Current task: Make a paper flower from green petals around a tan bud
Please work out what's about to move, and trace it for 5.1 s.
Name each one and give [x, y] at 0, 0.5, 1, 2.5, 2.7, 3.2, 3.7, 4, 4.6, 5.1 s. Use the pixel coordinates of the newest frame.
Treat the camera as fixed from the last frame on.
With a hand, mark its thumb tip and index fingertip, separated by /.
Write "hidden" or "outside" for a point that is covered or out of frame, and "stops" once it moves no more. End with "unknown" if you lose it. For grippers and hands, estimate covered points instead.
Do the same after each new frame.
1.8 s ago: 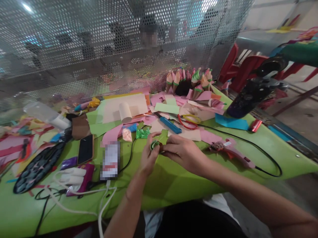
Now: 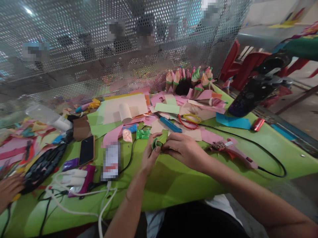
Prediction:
green paper flower: [158, 143] [158, 142] [159, 142] [158, 150] [156, 151] [154, 150] [154, 150] [155, 150] [157, 152] [156, 152]
left hand: [160, 145]/[161, 135] [161, 146]/[162, 135] [160, 145]/[161, 135] [162, 155]/[158, 134] [162, 155]/[158, 135] [158, 153]/[153, 134] [158, 152]/[153, 134] [160, 153]/[154, 133] [164, 158]/[156, 135] [164, 158]/[154, 134]
right hand: [163, 150]/[163, 152] [164, 148]/[164, 151] [166, 147]/[163, 149] [166, 151]/[168, 154] [167, 152]/[167, 154] [168, 153]/[165, 153] [168, 152]/[165, 151] [166, 152]/[165, 155] stops

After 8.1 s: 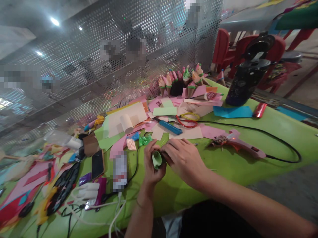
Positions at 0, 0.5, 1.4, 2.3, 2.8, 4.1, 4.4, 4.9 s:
green paper flower: [157, 159] [157, 158] [157, 159] [158, 159] [153, 151] [157, 150] [158, 149] [161, 146]
right hand: [165, 150]/[164, 156] [164, 148]/[164, 154] [162, 147]/[162, 151] [163, 150]/[163, 152] [160, 149]/[158, 148] [163, 149]/[162, 152] [166, 148]/[166, 152] [165, 153]/[165, 154]

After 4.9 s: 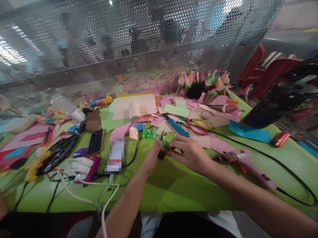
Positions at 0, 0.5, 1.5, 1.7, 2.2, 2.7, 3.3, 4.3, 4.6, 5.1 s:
left hand: [159, 140]/[167, 135] [168, 153]/[166, 145] [171, 144]/[172, 140] [169, 143]/[170, 140] [168, 142]/[170, 139] [170, 143]/[171, 140] [168, 143]/[169, 140] [167, 147]/[168, 138] stops

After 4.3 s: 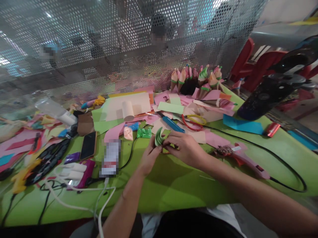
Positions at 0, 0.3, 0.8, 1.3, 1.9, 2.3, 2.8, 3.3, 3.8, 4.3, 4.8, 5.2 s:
pink hot glue gun: [239, 151] [239, 151] [239, 151] [239, 151] [239, 151] [239, 151] [239, 151] [239, 151] [239, 151] [239, 151] [236, 146] [207, 139]
green paper flower: [160, 138] [160, 138] [159, 139] [158, 139] [155, 138] [155, 138] [155, 138] [155, 138] [152, 137] stops
left hand: [162, 146]/[163, 137] [162, 147]/[163, 136] [161, 148]/[164, 137] [161, 146]/[163, 137] [158, 145]/[160, 136] [158, 145]/[161, 136] [158, 145]/[160, 136] [159, 145]/[161, 135] [155, 143]/[157, 134] stops
right hand: [166, 146]/[164, 150] [166, 146]/[165, 150] [165, 145]/[162, 150] [165, 146]/[164, 148] [165, 144]/[162, 147] [165, 145]/[160, 147] [166, 144]/[162, 146] [166, 145]/[161, 147] [186, 137]/[182, 136] [243, 158]/[245, 150] [239, 153]/[237, 149] [204, 153]/[203, 150]

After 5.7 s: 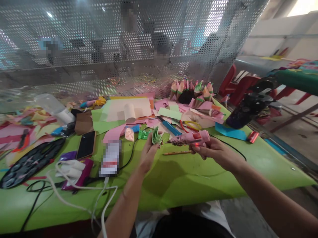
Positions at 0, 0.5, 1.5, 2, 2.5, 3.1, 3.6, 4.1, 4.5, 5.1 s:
pink hot glue gun: [195, 139] [191, 140] [191, 141] [190, 142] [190, 143] [190, 143] [210, 148] [213, 147] stops
green paper flower: [157, 137] [159, 139] [159, 139] [160, 139] [159, 139] [160, 139] [159, 139] [160, 141] [163, 140] [164, 141]
left hand: [159, 144]/[161, 135] [159, 145]/[162, 134] [160, 145]/[162, 133] [161, 145]/[163, 134] [161, 145]/[162, 134] [160, 145]/[163, 134] [160, 145]/[164, 134] [162, 148]/[165, 135] [164, 148]/[167, 135] [164, 150]/[168, 134]
right hand: [191, 148]/[192, 150] [185, 148]/[188, 150] [186, 148]/[187, 150] [185, 149]/[186, 151] [185, 150]/[187, 152] [185, 149]/[187, 152] [209, 153]/[217, 160] [177, 148]/[171, 149] [166, 146]/[163, 147] [168, 146]/[166, 148]

